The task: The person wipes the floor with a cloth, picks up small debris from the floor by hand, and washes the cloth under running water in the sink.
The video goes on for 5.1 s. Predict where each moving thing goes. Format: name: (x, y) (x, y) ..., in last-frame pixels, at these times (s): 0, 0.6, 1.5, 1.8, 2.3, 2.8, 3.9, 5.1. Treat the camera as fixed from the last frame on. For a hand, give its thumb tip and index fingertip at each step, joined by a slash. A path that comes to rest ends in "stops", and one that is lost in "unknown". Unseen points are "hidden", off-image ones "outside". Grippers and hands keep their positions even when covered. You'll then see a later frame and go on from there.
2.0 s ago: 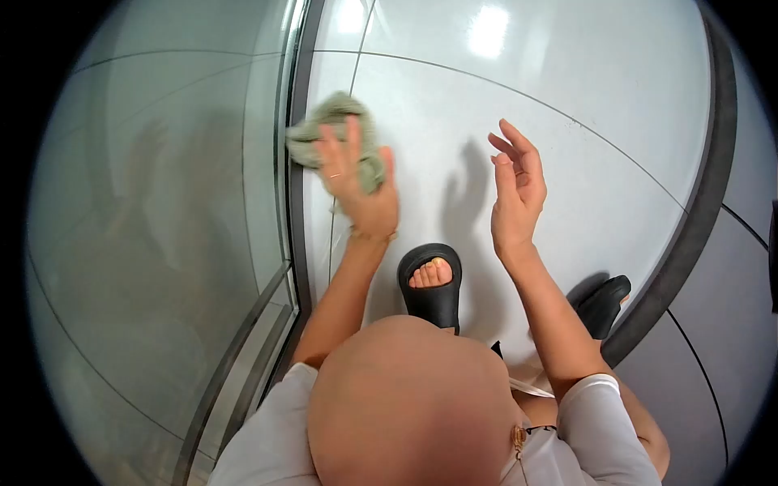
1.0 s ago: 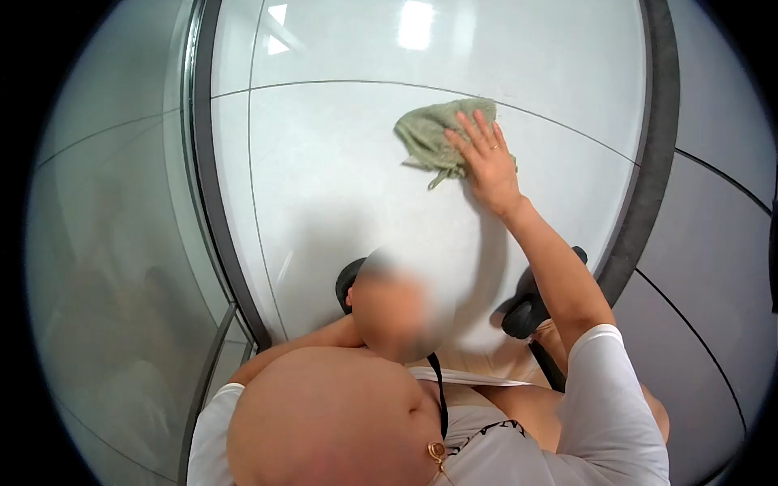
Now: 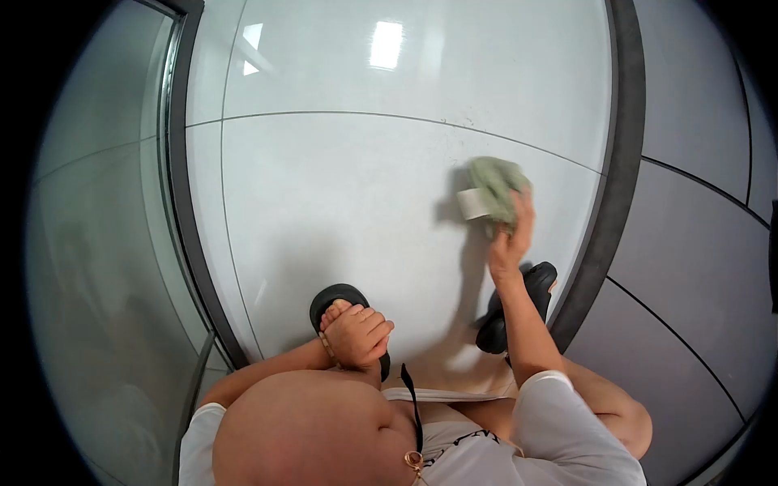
green cloth: (496, 188) (510, 145) (479, 47) (458, 83) (449, 33) (524, 65) (522, 323) (567, 177)
left hand: (386, 335)/(388, 328) (383, 335)/(388, 329) (326, 162)/(311, 123) (326, 162)/(307, 121) (322, 160)/(307, 120) (317, 162)/(305, 125) (335, 159)/(321, 108) (339, 327)/(328, 297)
right hand: (503, 221)/(514, 193) (475, 156)/(489, 132) (483, 77)/(479, 47) (497, 104)/(473, 80) (468, 60)/(448, 35) (561, 101)/(547, 65) (498, 335)/(520, 327) (562, 199)/(574, 182)

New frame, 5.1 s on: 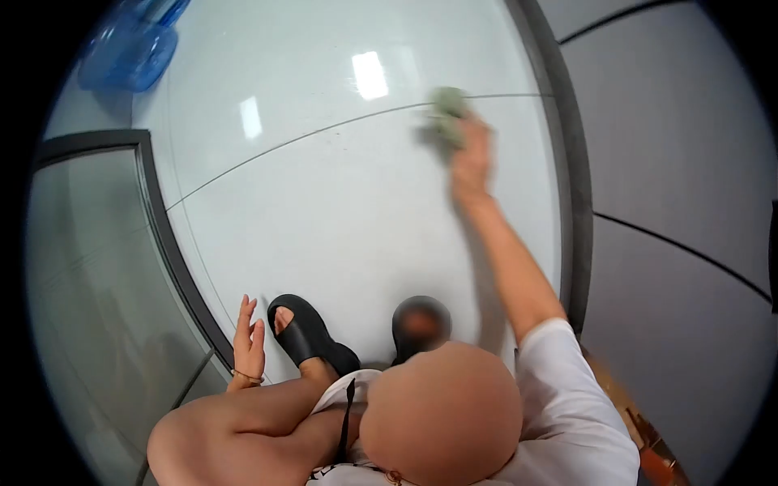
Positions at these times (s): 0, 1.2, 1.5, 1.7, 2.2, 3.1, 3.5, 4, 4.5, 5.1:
green cloth: (449, 114) (393, 104) (436, 198) (392, 170) (354, 174) (311, 159) (324, 244) (288, 183) (322, 214) (386, 206)
left hand: (259, 322)/(253, 300) (310, 395)/(308, 387) (348, 367)/(355, 351) (337, 357)/(352, 342) (295, 357)/(342, 344) (236, 358)/(294, 341) (279, 406)/(278, 378) (302, 403)/(302, 394) (309, 381)/(313, 382) (305, 402)/(312, 387)
right hand: (462, 140)/(459, 115) (398, 110)/(399, 96) (433, 230)/(431, 203) (386, 201)/(377, 171) (379, 198)/(363, 180) (322, 182)/(304, 172) (347, 258)/(322, 256) (322, 190)/(294, 187) (347, 234)/(322, 223) (398, 235)/(387, 212)

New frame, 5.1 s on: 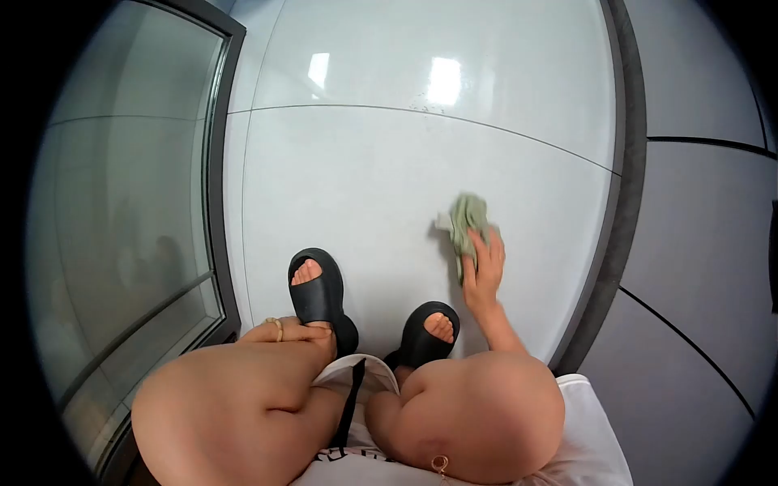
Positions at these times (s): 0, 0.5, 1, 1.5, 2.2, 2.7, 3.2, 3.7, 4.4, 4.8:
green cloth: (467, 225) (457, 159) (545, 171) (572, 278) (531, 192) (560, 286) (482, 159) (535, 123) (507, 233) (449, 123)
left hand: (432, 417)/(441, 400) (391, 379)/(414, 371) (320, 266)/(308, 254) (311, 204)/(305, 125) (307, 200)/(302, 123) (304, 200)/(303, 126) (308, 203)/(304, 125) (308, 204)/(303, 127) (306, 204)/(300, 133) (305, 204)/(300, 134)
right hand: (464, 257)/(467, 232) (448, 188)/(449, 154) (539, 191)/(550, 167) (557, 269)/(577, 275) (529, 213)/(547, 197) (537, 274)/(564, 277) (470, 187)/(474, 157) (512, 134)/(534, 114) (480, 231)/(507, 218) (447, 145)/(445, 119)

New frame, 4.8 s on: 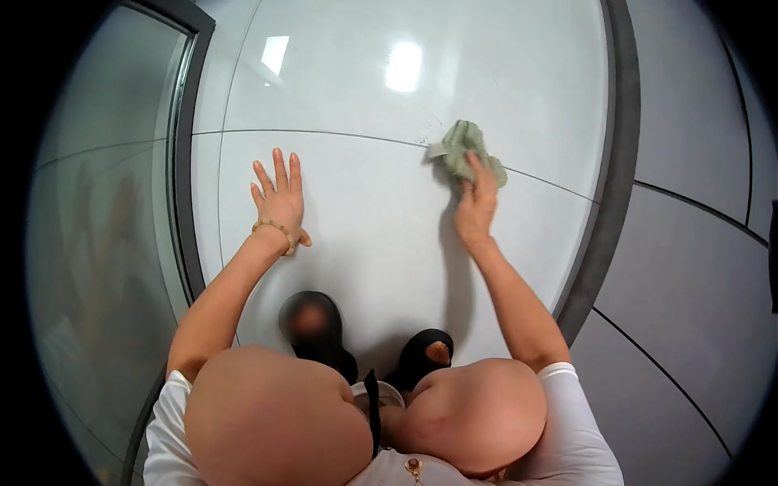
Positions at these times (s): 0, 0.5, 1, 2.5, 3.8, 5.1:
green cloth: (468, 153) (485, 57) (416, 117) (526, 192) (526, 192) (469, 160)
right hand: (469, 183)/(472, 154) (484, 72)/(491, 39) (434, 130)/(413, 107) unknown

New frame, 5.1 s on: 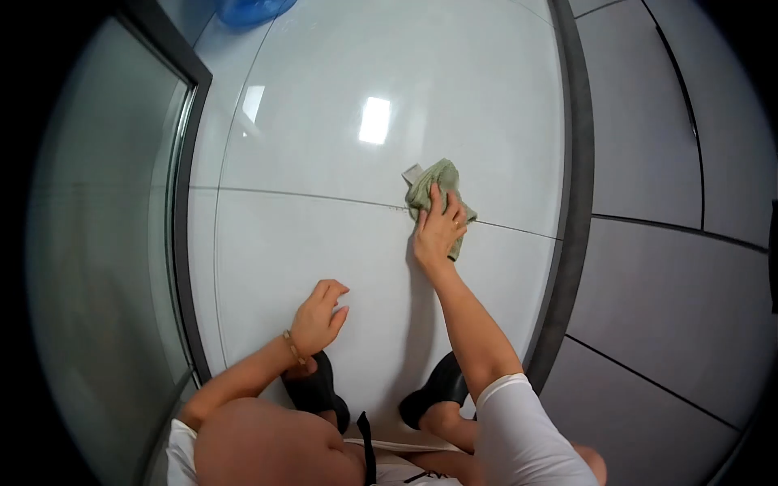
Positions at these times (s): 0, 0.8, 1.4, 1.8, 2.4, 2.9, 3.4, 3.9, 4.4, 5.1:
green cloth: (438, 198) (420, 215) (403, 258) (408, 213) (387, 207) (286, 208) (272, 209) stops
small debris crumbs: (399, 209) (399, 209) (399, 209) (399, 209) (399, 209) (399, 209) (399, 209) (378, 187) (397, 194) (384, 194)
left hand: (344, 309)/(346, 292) (347, 295)/(350, 280) (364, 287)/(365, 274) (358, 280)/(358, 268) (355, 267)/(351, 255) (265, 204)/(257, 197) (360, 206)/(347, 164) (370, 189)/(361, 150) (359, 216)/(344, 176) unknown
right hand: (424, 215)/(438, 187) (409, 234)/(416, 206) (400, 280)/(405, 252) (404, 232)/(408, 207) (382, 230)/(380, 203) (410, 223)/(445, 203) (435, 186)/(463, 165) (389, 187)/(392, 154) (415, 215)/(436, 190) (370, 217)/(392, 187)

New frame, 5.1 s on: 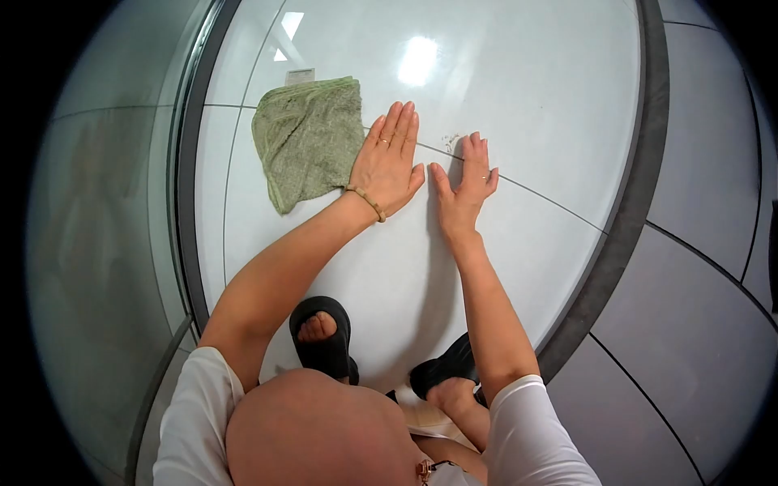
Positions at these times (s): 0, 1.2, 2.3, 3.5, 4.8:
small debris crumbs: (452, 143) (454, 144) (411, 190) (410, 203) (422, 205)
right hand: (433, 167)/(465, 137) (455, 148)/(455, 154) (411, 232)/(429, 194) (423, 212)/(429, 216) (440, 227)/(473, 194)

